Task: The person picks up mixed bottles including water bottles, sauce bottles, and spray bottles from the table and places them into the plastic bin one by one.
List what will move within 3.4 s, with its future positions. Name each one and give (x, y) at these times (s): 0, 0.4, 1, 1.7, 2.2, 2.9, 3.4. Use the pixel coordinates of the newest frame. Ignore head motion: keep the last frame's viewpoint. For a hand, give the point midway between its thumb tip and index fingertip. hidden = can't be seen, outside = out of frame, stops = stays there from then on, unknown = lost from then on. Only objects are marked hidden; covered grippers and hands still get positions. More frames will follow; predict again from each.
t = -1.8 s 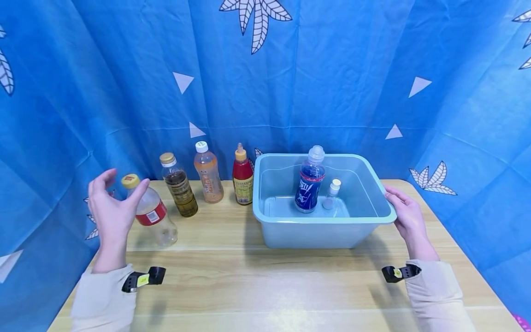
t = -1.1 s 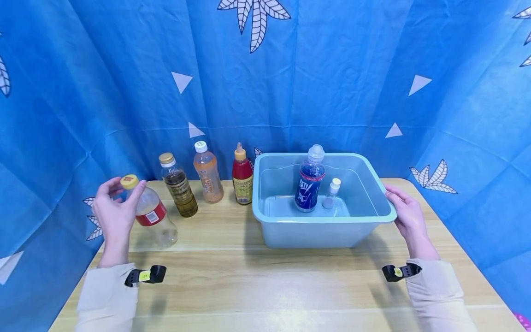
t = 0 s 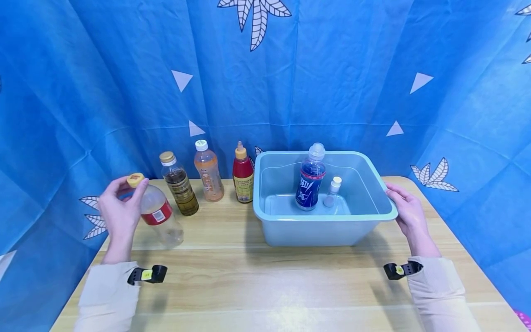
clear bottle with red label and yellow cap: (158, 213) (167, 211) (187, 202) (203, 188) (209, 169) (225, 144) (243, 136)
left hand: (133, 177) (145, 174) (170, 162) (188, 142) (194, 122) (212, 90) (234, 80)

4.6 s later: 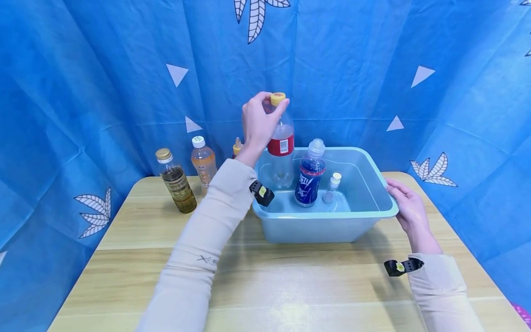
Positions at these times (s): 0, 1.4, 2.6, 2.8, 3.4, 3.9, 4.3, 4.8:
clear bottle with red label and yellow cap: (280, 145) (281, 168) (282, 172) stops
left hand: (279, 97) (280, 129) (281, 137) (282, 137) (285, 138) (286, 137) (282, 134) (276, 134)

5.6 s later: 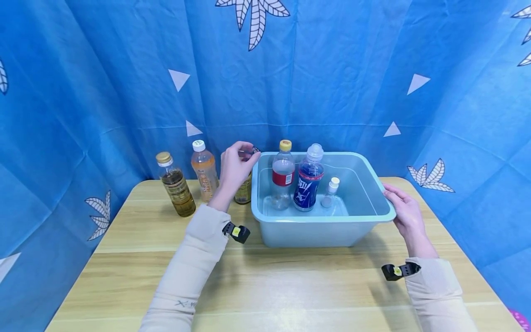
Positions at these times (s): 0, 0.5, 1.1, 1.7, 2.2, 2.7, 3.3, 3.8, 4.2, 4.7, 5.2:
left hand: (253, 149) (241, 154) (234, 155) (234, 152) (236, 151) (235, 151) (235, 151) (236, 151) (234, 150) (235, 144) (236, 137)

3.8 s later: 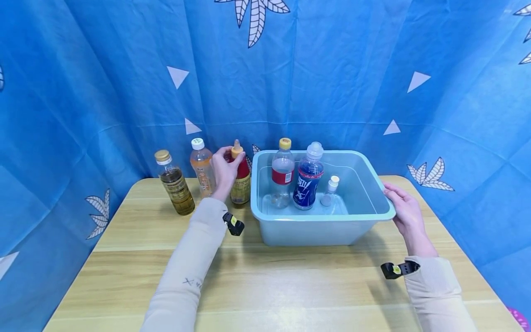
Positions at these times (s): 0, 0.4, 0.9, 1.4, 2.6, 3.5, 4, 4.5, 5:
red sauce bottle with orange nozzle: (240, 177) (238, 177) (238, 175) (238, 171) (265, 156) (301, 172) (315, 184) (327, 189) (336, 191)
left hand: (235, 149) (234, 148) (234, 142) (235, 134) (265, 122) (303, 143) (319, 154) (330, 162) (342, 167)

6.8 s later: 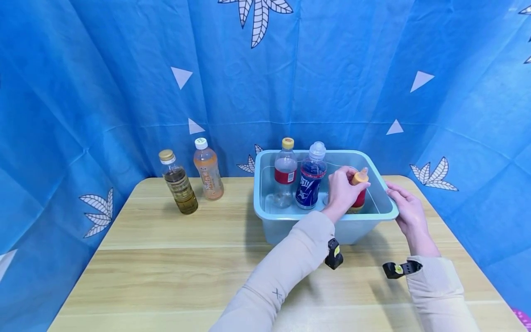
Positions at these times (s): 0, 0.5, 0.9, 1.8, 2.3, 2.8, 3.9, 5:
left hand: (362, 178) (362, 180) (361, 180) (357, 176) (352, 175) (347, 177) (324, 180) (267, 169)

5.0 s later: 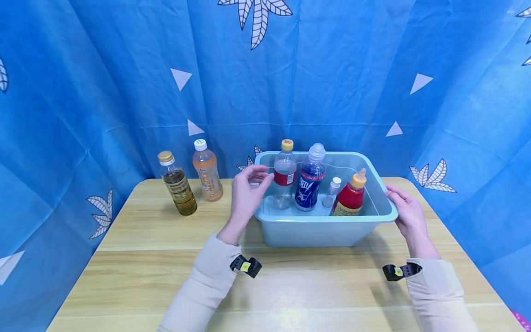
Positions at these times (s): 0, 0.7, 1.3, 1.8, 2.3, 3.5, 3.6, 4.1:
left hand: (267, 171) (232, 169) (198, 165) (174, 162) (160, 159) (162, 155) stops

